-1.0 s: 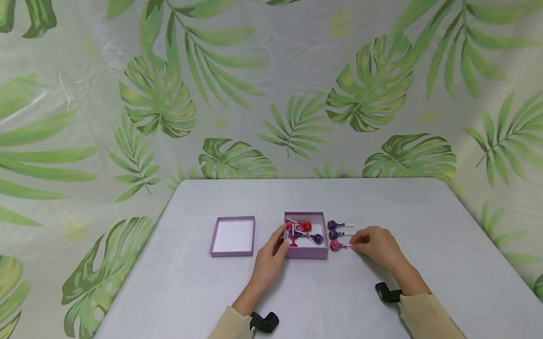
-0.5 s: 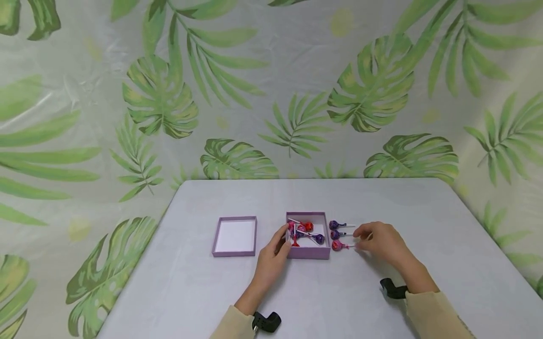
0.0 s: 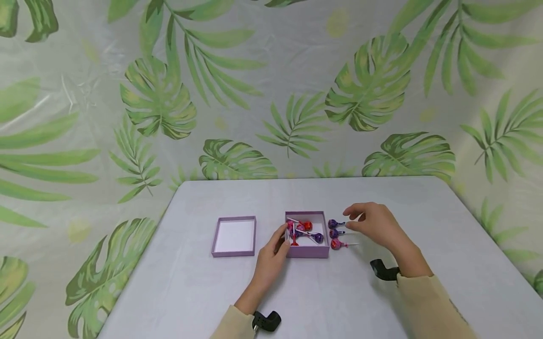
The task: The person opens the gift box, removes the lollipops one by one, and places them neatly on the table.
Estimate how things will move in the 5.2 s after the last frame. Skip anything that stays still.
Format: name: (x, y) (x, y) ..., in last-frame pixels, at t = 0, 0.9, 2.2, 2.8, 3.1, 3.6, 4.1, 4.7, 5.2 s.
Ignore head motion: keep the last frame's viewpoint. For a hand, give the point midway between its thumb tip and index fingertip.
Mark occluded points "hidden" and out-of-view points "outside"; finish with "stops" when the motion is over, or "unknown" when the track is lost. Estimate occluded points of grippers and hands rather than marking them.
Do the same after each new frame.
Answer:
red lollipop: (294, 242) (294, 242) (294, 242) (298, 242) (299, 243) (299, 242) (300, 240) (306, 233) (316, 227)
right hand: (348, 219) (301, 223) (300, 226) (305, 233) (305, 236) (306, 234) (309, 230) (315, 223) (327, 219)

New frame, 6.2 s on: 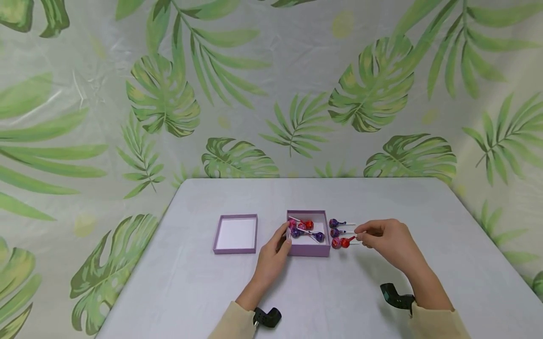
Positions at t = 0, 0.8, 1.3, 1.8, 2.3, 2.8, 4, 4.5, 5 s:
red lollipop: (347, 242) (341, 254) stops
right hand: (358, 233) (353, 245) (356, 250) (357, 252) (358, 253) (359, 248) (324, 224) (307, 231) (308, 239)

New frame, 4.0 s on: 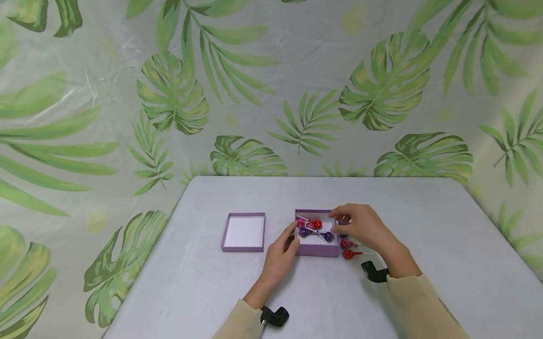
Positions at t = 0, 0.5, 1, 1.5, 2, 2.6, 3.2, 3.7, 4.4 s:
purple lollipop: (327, 236) (327, 236) hidden hidden hidden (317, 229) (318, 226) (322, 216) (336, 213)
right hand: (332, 224) (316, 231) (316, 239) (317, 238) (317, 226) (318, 220) (323, 218) (329, 209) (346, 207)

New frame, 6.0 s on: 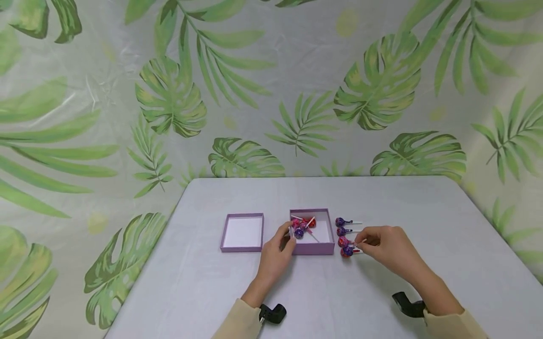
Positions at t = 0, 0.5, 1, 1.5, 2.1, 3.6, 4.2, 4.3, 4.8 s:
purple lollipop: (350, 250) (347, 260) stops
right hand: (360, 243) (358, 253) (362, 259) (364, 261) (366, 263) (339, 221) (324, 217) (322, 216) (317, 221)

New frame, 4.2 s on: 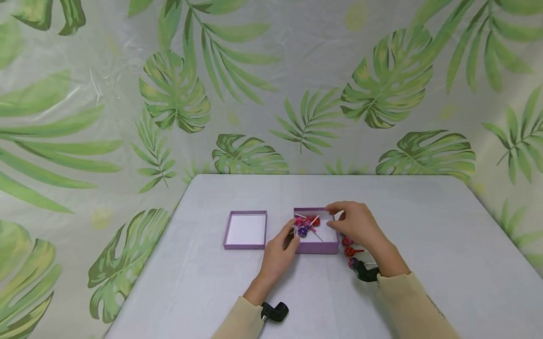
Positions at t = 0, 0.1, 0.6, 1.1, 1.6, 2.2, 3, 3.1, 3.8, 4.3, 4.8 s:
purple lollipop: (304, 230) (304, 230) (304, 230) (304, 230) (303, 232) (304, 238) (307, 241) (307, 241) (307, 241) (308, 241) (309, 236)
right hand: (329, 216) (327, 216) (321, 220) (321, 220) (320, 221) (320, 227) (320, 233) (320, 234) (314, 235) (313, 235) (318, 227)

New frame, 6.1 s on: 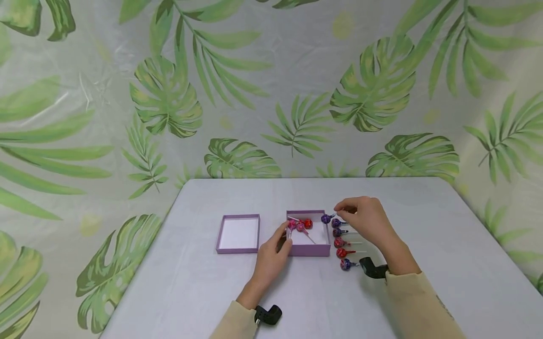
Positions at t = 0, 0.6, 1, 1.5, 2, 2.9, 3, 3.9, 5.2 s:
purple lollipop: (327, 218) (348, 218) (352, 223) (352, 225) (353, 226) (357, 227) (356, 227) (356, 228) hidden
right hand: (338, 211) (360, 211) (365, 215) (365, 217) (368, 219) (370, 227) (369, 227) (372, 219) (329, 222)

